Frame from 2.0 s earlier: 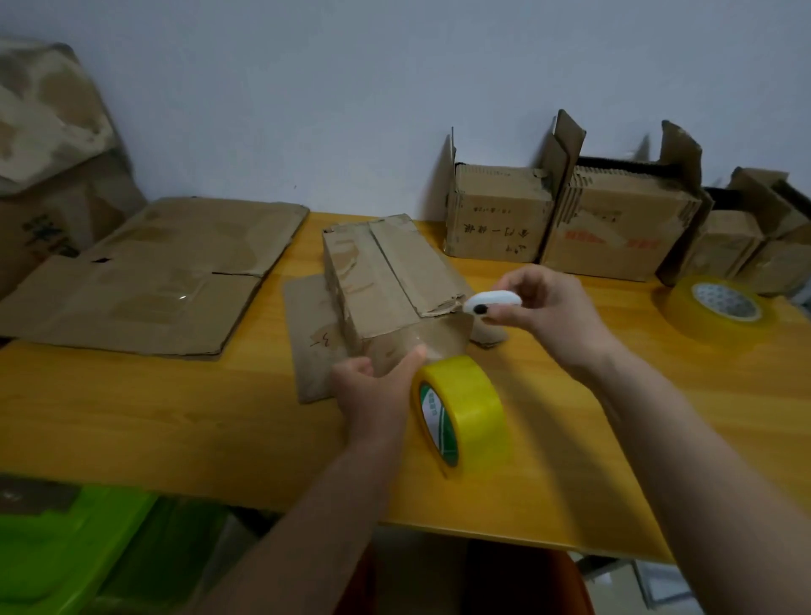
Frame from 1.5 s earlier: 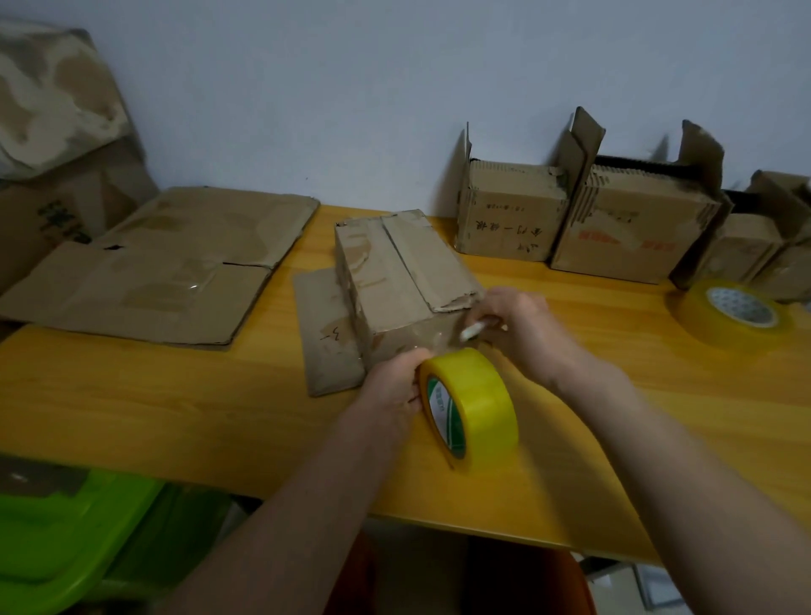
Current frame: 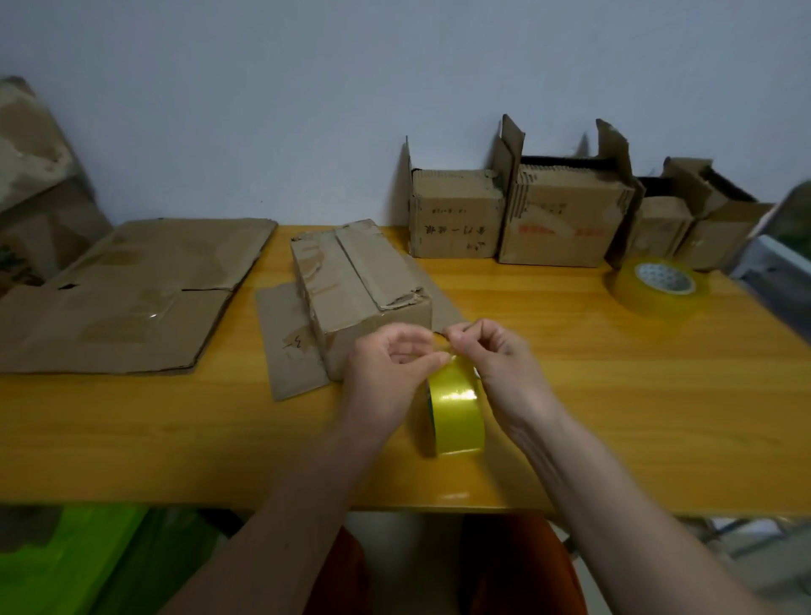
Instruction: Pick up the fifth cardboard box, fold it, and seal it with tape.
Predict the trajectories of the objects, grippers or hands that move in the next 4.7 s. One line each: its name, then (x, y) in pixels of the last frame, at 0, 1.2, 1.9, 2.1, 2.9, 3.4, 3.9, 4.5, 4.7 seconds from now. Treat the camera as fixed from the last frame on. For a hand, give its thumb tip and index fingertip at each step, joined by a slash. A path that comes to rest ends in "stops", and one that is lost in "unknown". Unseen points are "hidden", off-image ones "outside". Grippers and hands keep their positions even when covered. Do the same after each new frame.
small cardboard box with white shipping label: (359, 293) (359, 293) (360, 294) (348, 320) (340, 328) (344, 327) (336, 326) (343, 327) (348, 327)
yellow tape roll with green core: (455, 404) (459, 396) (609, 398) (609, 398) (609, 398) (609, 398) (609, 398) (609, 398) hidden
left hand: (447, 355)/(432, 335) (444, 345)/(445, 347) (376, 341)/(371, 296) (354, 369)/(355, 334) (334, 385)/(345, 347) (364, 379)/(351, 350) (310, 369)/(339, 352) (327, 373)/(353, 353) (319, 373)/(351, 354)
right hand: (448, 337)/(458, 348) (458, 373)/(468, 384) (502, 351)/(520, 337) (384, 359)/(379, 311) (368, 375)/(356, 345) (382, 368)/(363, 347) (341, 346)/(326, 341) (337, 306)/(326, 297) (331, 290)/(330, 269)

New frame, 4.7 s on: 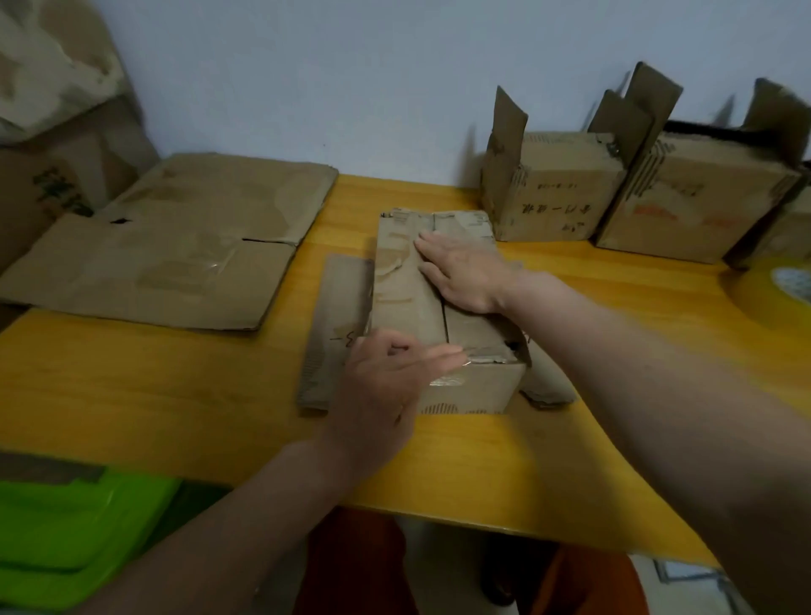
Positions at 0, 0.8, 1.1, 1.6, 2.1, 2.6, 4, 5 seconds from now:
small cardboard box with white shipping label: (442, 309) (443, 309) (451, 295) (462, 291) (462, 297) (462, 297) (462, 297) (453, 292)
yellow tape roll with green core: hidden hidden hidden (714, 434) (692, 438) (647, 439) (633, 363) (586, 326)
left hand: (421, 366)/(459, 348) (444, 365)/(462, 337) (449, 350)/(463, 331) (466, 348)/(483, 320) (658, 461)/(643, 397) (596, 426)/(594, 433) (377, 339)/(383, 352) (375, 320)/(380, 345)
right hand: (421, 262)/(416, 236) (390, 216)/(411, 223) (506, 250)/(492, 244) (716, 430)/(718, 395) (695, 497)/(704, 460) (656, 512)/(679, 436) (668, 385)/(673, 323) (632, 329)/(611, 279)

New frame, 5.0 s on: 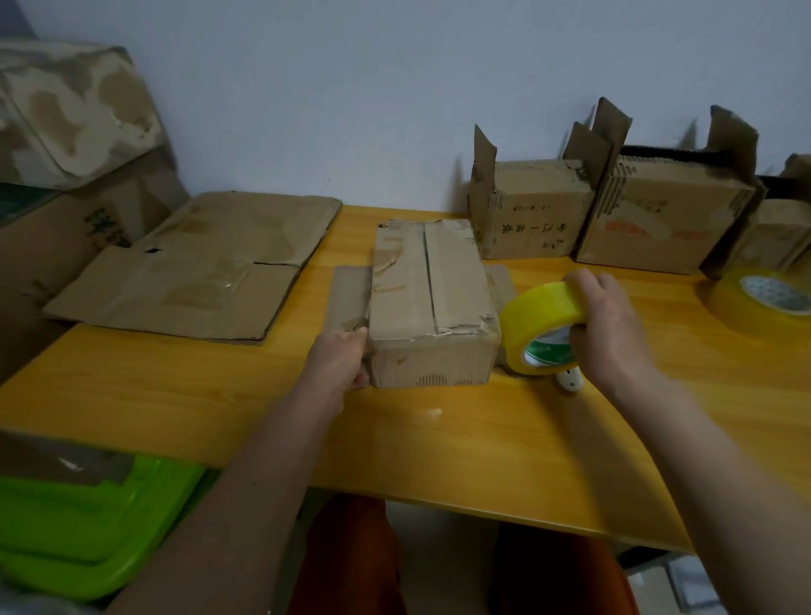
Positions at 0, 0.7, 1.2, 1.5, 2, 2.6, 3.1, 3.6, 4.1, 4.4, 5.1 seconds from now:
small cardboard box with white shipping label: (431, 302) (410, 299) (391, 295) (403, 297) (433, 307) (443, 307) (502, 321) (480, 309) (478, 307) (479, 306) (483, 314)
yellow tape roll with green core: (547, 328) (508, 352) (467, 372) (452, 387) (445, 427) (424, 430) (387, 412) (407, 405) (434, 442) stops
small white cutter with black button: (569, 379) (569, 379) (569, 379) (569, 379) (569, 379) (577, 366) (452, 296) (437, 320) (429, 319) (424, 311) (426, 346)
left hand: (360, 326)/(363, 347) (350, 323)/(348, 305) (372, 349)/(389, 318) (418, 323)/(384, 309) (416, 344)/(375, 277) (420, 358)/(372, 282) (434, 362)/(408, 248) (443, 393)/(402, 334) (465, 393)/(453, 397) (428, 359)/(431, 376) (420, 368)/(422, 378)
right hand: (587, 330)/(566, 285) (531, 358)/(532, 325) (461, 376)/(475, 333) (464, 357)/(463, 354) (451, 370)/(441, 368) (573, 366)/(582, 383) (444, 297)/(443, 304) (425, 314)/(437, 333) (423, 314)/(442, 329) (416, 311)/(420, 321) (428, 348)/(425, 335)

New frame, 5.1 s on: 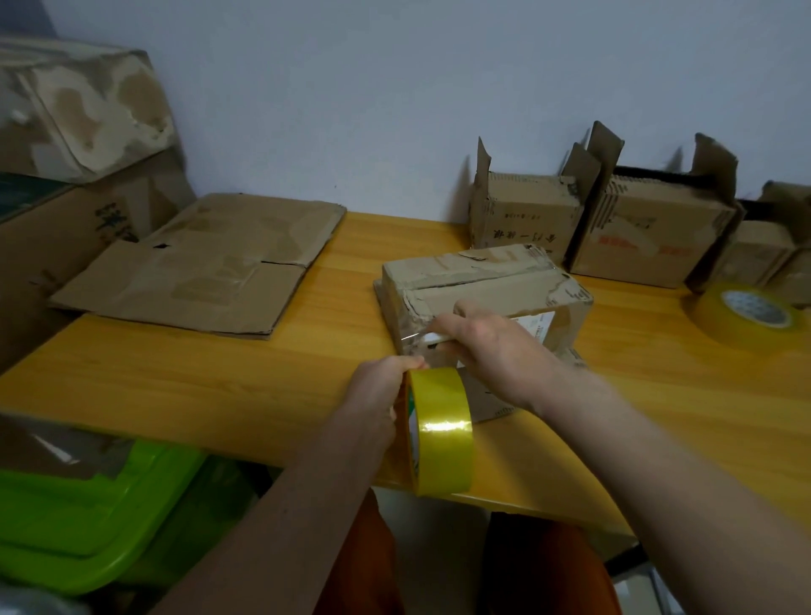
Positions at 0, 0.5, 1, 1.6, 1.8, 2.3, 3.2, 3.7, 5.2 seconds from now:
small cardboard box with white shipping label: (485, 311) (485, 311) (492, 310) (493, 306) (493, 306) (493, 306) (502, 304) (489, 309) (415, 315)
yellow tape roll with green core: (438, 430) (438, 426) (443, 443) (440, 420) (444, 418) (441, 415) (620, 390) (651, 413) (651, 413)
small white cutter with black button: (435, 339) (535, 394) (534, 396) (534, 399) (534, 400) (534, 400) (534, 400) (532, 396) hidden
left hand: (425, 364)/(427, 373) (418, 358)/(419, 366) (425, 366)/(424, 374) (436, 359)/(432, 354) (431, 348)/(399, 327) (428, 353)/(428, 334) (490, 300)/(462, 266) (451, 296)/(424, 275) (426, 414)/(405, 323)
right hand: (436, 343)/(432, 331) (533, 401)/(533, 397) (460, 339)/(423, 311) (437, 345)/(441, 359) (436, 337)/(439, 356) (442, 339)/(436, 359) (578, 407)/(599, 376) (528, 400)/(536, 378) (433, 362)/(436, 301)

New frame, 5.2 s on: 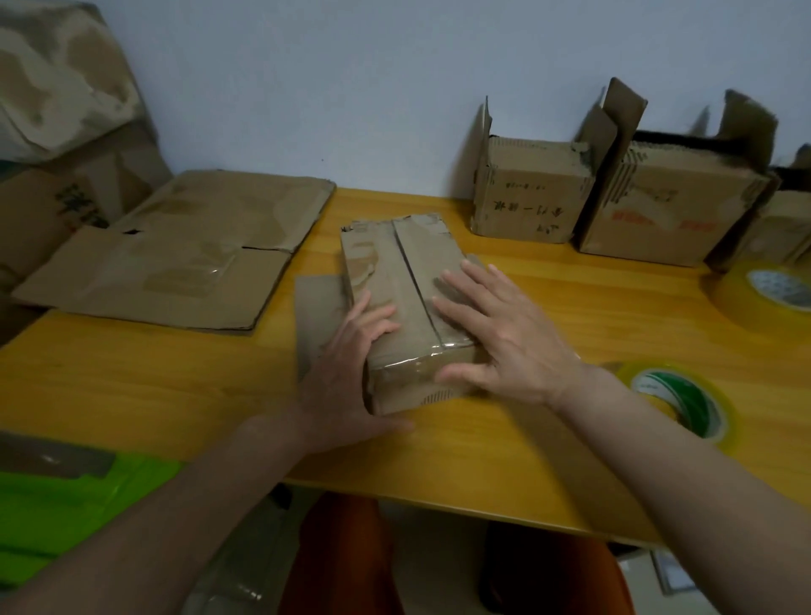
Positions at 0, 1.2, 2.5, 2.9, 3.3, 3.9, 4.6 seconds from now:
small cardboard box with white shipping label: (408, 311) (391, 306) (419, 296) (415, 302) (418, 298) (405, 309) (418, 309)
left hand: (422, 421)/(397, 319) (394, 373)/(387, 325) (396, 291)/(387, 281) (427, 310)/(392, 283) (475, 349)/(408, 274) (327, 343)/(397, 320) (487, 389)/(488, 356)
right hand: (429, 365)/(432, 293) (375, 380)/(398, 292) (422, 347)/(438, 293) (420, 373)/(443, 301) (532, 375)/(534, 367) (513, 294)/(536, 272) (525, 315)/(523, 298)

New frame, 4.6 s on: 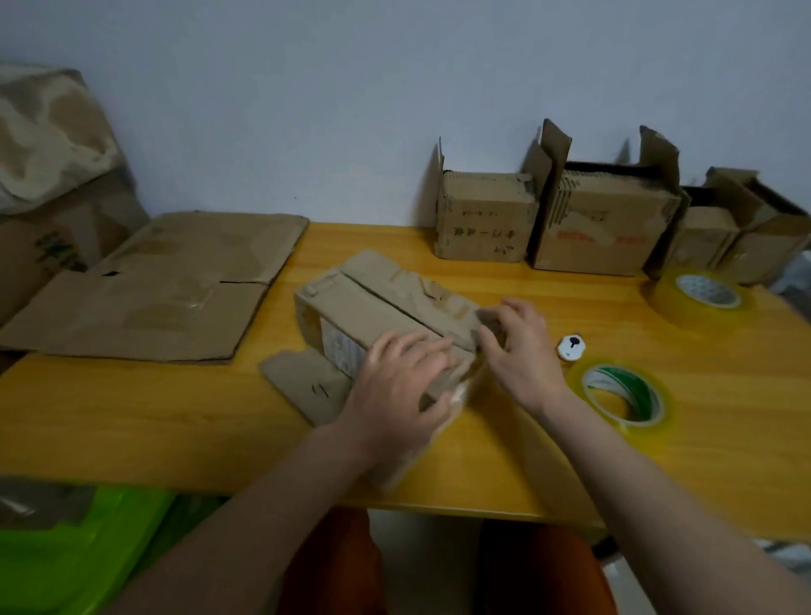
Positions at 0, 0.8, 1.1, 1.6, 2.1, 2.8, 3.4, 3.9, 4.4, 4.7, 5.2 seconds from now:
small cardboard box with white shipping label: (387, 327) (403, 317) stops
yellow tape roll with green core: (620, 401) (617, 402) (604, 406) (559, 413) (547, 417) (542, 418) (545, 378) (522, 377) (525, 371) (528, 373) (545, 372)
left hand: (449, 393)/(451, 364) (426, 397)/(434, 351) (523, 419)/(504, 362) (500, 414)/(511, 397) (495, 430)/(499, 418) (491, 403)/(488, 410) (464, 401)/(464, 405) (439, 386)/(447, 394) (453, 384)/(453, 384) (466, 399)/(450, 387) (457, 410)/(435, 386)
right hand: (481, 325)/(480, 311) (564, 409)/(593, 384) (579, 445)/(586, 411) (555, 454)/(553, 417) (544, 465)/(543, 431) (548, 476)/(562, 426) (550, 393)/(557, 366) (516, 381)/(520, 374) (523, 376)/(525, 362) (525, 377)/(528, 365) (556, 383)/(568, 354)

